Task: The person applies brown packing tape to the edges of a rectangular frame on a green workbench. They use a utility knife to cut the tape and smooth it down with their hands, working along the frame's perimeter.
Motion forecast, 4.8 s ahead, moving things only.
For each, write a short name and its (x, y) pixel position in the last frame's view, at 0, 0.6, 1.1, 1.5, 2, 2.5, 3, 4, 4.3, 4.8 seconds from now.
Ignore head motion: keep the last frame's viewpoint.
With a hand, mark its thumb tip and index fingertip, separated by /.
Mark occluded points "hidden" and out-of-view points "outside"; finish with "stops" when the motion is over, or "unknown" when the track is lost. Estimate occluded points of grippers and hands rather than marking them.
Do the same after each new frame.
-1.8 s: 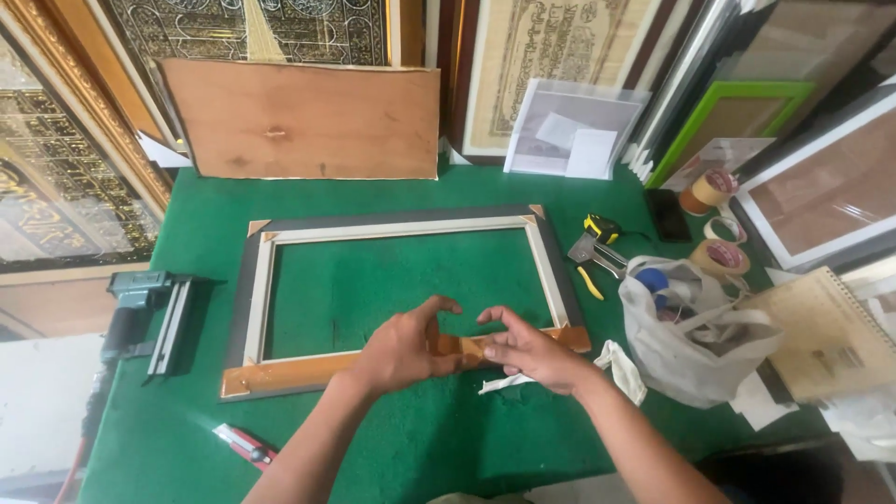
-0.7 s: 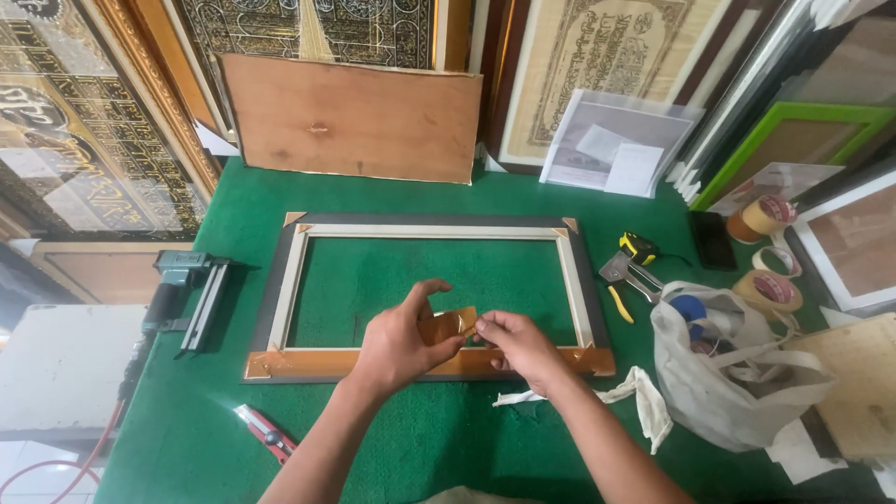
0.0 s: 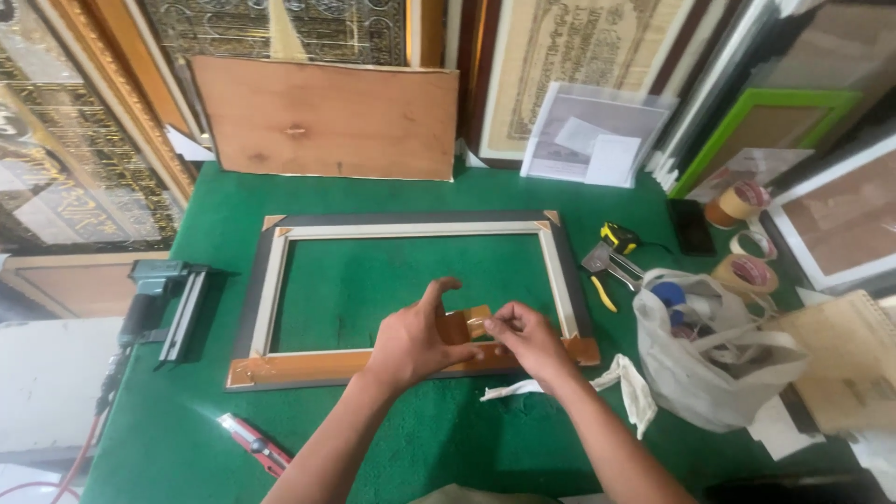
brown packing tape roll: (455, 328) (427, 345) (432, 355) (434, 360) (437, 359) (437, 358) (438, 357) (410, 358) stops
white cloth rag: (619, 372) (619, 372) (619, 372) (619, 372) (619, 372) (619, 372) (619, 372) (599, 394) (609, 379) (546, 396)
left hand: (476, 355)/(456, 290) (440, 373)/(439, 318) (448, 372)/(442, 343) (453, 372)/(444, 345) (448, 361)/(445, 348) (453, 363)/(444, 349) (454, 361)/(446, 345) (450, 351)/(452, 348) stops
right hand: (486, 322)/(492, 326) (606, 346)/(611, 344) (598, 354)/(602, 353) (599, 356)/(602, 356) (601, 357)/(604, 357) (600, 358)/(601, 355) (604, 371)/(610, 356) (602, 384)/(592, 367) (597, 365)/(597, 356) (481, 388)/(461, 374)

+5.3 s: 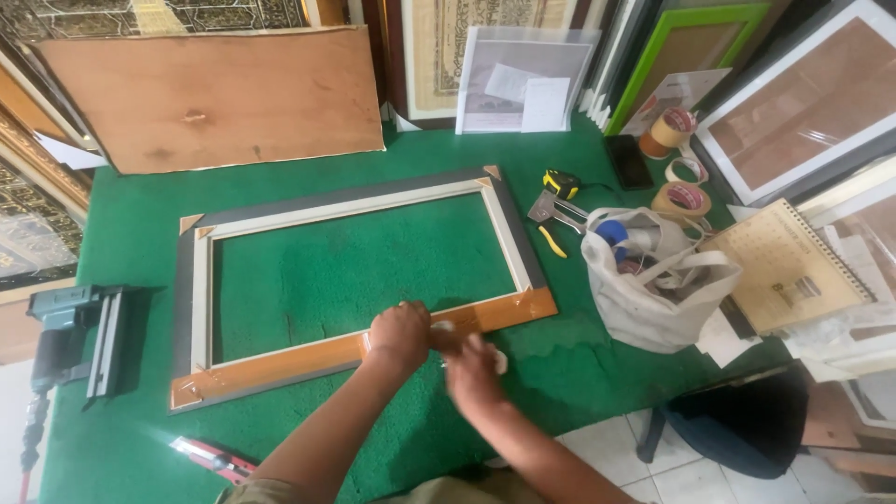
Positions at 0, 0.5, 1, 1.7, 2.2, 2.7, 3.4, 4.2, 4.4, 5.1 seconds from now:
brown packing tape roll: (372, 340) (370, 342) (374, 338) (375, 339) (374, 339) (376, 338) (387, 346) (98, 418) (113, 413) (131, 408)
white cloth rag: (494, 360) (492, 338) (539, 316) (495, 312) (559, 303) (547, 302) (530, 315) (526, 316) (524, 317) (518, 319)
left hand: (413, 335)/(414, 318) (419, 325)/(410, 322) (425, 319)/(414, 321) (433, 319)/(419, 323) (431, 319)/(417, 320) (417, 331)/(418, 321) (409, 370)/(406, 311) (111, 426)/(114, 390) (134, 417)/(131, 389) (159, 412)/(150, 380)
right hand: (451, 348)/(445, 351) (501, 340)/(487, 323) (544, 345)/(532, 310) (499, 348)/(480, 317) (567, 330)/(551, 291) (552, 335)/(532, 286) (531, 349)/(516, 311) (523, 341)/(517, 309) (521, 339)/(513, 309) (514, 342)/(509, 310)

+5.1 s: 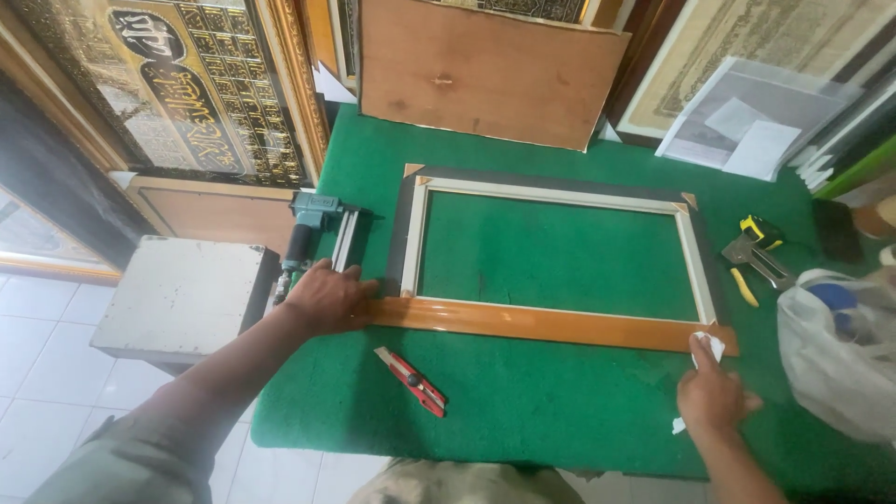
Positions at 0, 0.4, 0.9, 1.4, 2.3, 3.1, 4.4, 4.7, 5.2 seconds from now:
brown packing tape roll: (353, 309) (367, 309) (365, 306) (338, 292) (332, 294) (340, 292) (334, 285) (339, 288) (347, 307)
white cloth rag: (708, 347) (710, 349) (516, 323) (554, 328) (568, 330) (518, 329) (597, 334) (415, 305) (385, 307)
left hand: (373, 321)/(368, 292) (383, 315)/(381, 294) (383, 313)/(382, 290) (378, 327)/(384, 287) (392, 300)/(382, 287) (390, 305)/(390, 295) (383, 300)/(390, 284) (396, 306)/(389, 290) (381, 306)/(386, 292)
right hand: (694, 369)/(692, 336) (670, 360)/(694, 336) (479, 365)/(500, 321) (532, 351)/(545, 318) (559, 357)/(556, 321) (526, 346)/(513, 329) (601, 356)/(591, 328) (427, 336)/(401, 311) (395, 327)/(376, 321)

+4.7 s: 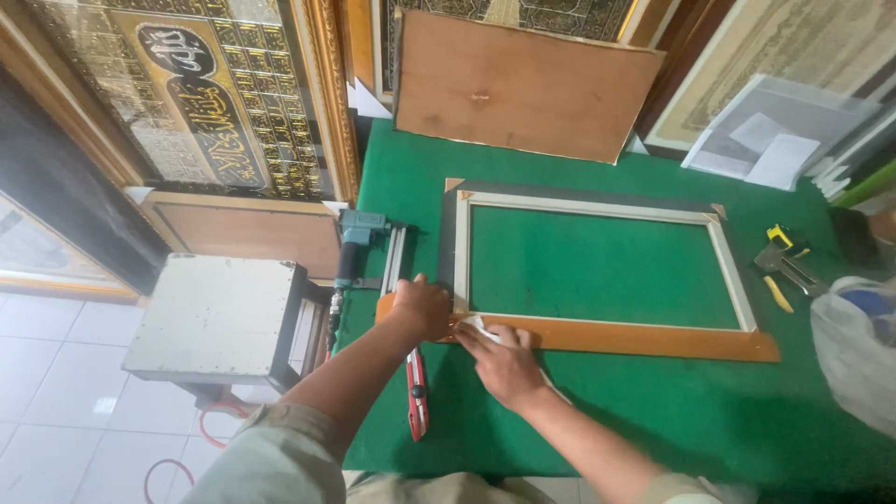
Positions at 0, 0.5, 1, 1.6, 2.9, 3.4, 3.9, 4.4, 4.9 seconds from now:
brown packing tape roll: (391, 309) (403, 328) (403, 330) (410, 330) (404, 327) (407, 327) (407, 328) (404, 332) (403, 346)
white cloth rag: (476, 326) (448, 329) (445, 341) (474, 338) (471, 355) (471, 355) (471, 355) (471, 355) (455, 326)
red utility knife: (416, 395) (416, 395) (416, 395) (416, 395) (437, 366) (434, 364) (432, 364) (434, 382) (433, 420)
left hand: (450, 326)/(439, 309) (440, 328)/(439, 312) (445, 317)/(447, 307) (443, 319)/(448, 310) (436, 303)/(432, 313) (425, 306)/(428, 315) (428, 305)/(428, 316) (415, 311)/(419, 333) (435, 332)/(427, 327)
right hand: (480, 355)/(455, 331) (451, 347)/(431, 341) (458, 358)/(443, 354) (487, 351)/(469, 348) (414, 361)/(432, 374) (420, 354)/(433, 381) (420, 353)/(432, 382) (427, 376)/(439, 399) (443, 378)/(454, 351)

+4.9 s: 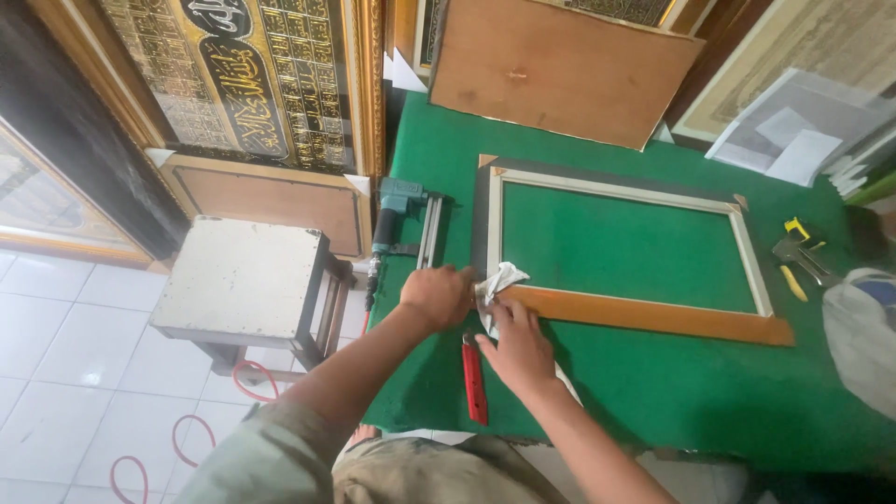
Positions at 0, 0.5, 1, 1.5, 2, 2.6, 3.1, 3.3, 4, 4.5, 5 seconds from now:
rectangular grey and white picture frame: (623, 249) (623, 249) (632, 257) (664, 178) outside (686, 111) (643, 245) (630, 255) (595, 258) (631, 257) (631, 257)
brown packing tape roll: (441, 308) (392, 317) (402, 319) (402, 319) (402, 319) (402, 319) (402, 319) (402, 319) (402, 319) (395, 320) (503, 297)
white cloth rag: (498, 287) (534, 380) stops
left hand: (474, 295)/(464, 291) (460, 333)/(464, 305) (495, 286)/(485, 280) (575, 216)/(557, 220) (527, 166)/(465, 138) (488, 114)/(459, 137) (521, 193)/(474, 202) (499, 217)/(471, 225) (445, 242)/(444, 251) (411, 355)/(414, 346) (522, 324)/(511, 314)
right hand: (479, 339)/(489, 315) (576, 385)/(571, 381) (525, 319)/(521, 281) (557, 165)/(568, 102) outside outside (770, 265)/(772, 276) (752, 268)/(763, 276) (732, 262)/(737, 248) (492, 300)/(492, 298) (526, 303)/(526, 289)

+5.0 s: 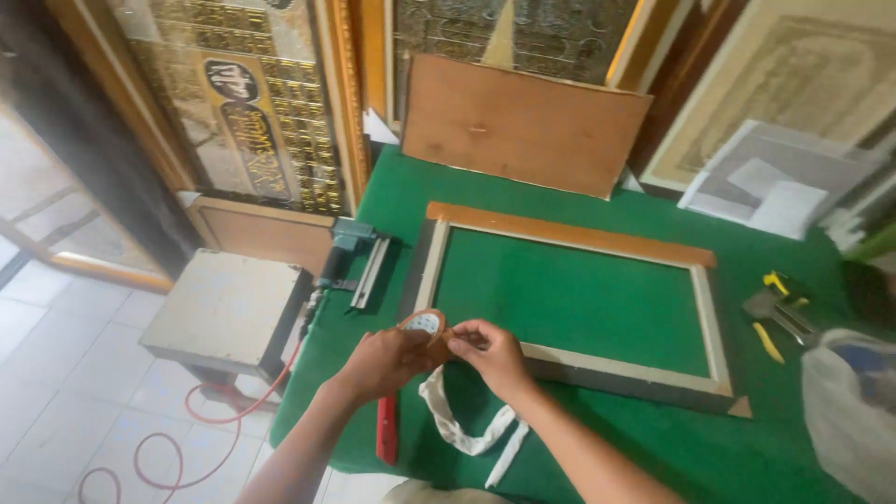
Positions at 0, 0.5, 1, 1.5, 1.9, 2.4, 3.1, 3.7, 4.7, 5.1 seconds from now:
brown packing tape roll: (424, 336) (551, 334) (586, 344) (528, 337) (547, 359) (550, 355) (548, 361) (550, 362) (528, 353) (360, 330)
left hand: (430, 364)/(426, 353) (556, 360)/(556, 347) (582, 364)/(589, 341) (531, 356)/(538, 321) (561, 378)/(555, 345) (568, 371)/(558, 345) (565, 359)/(557, 350) (568, 357)/(558, 351) (526, 366)/(544, 331) (353, 343)/(369, 306)
right hand: (446, 344)/(451, 331) (596, 346)/(587, 340) (692, 353)/(688, 355) (751, 378)/(763, 370) (755, 402)/(747, 410) (751, 400)/(745, 410) (750, 403)/(747, 409) (747, 402)/(764, 402) (724, 420)/(759, 403) (721, 411)/(758, 401)

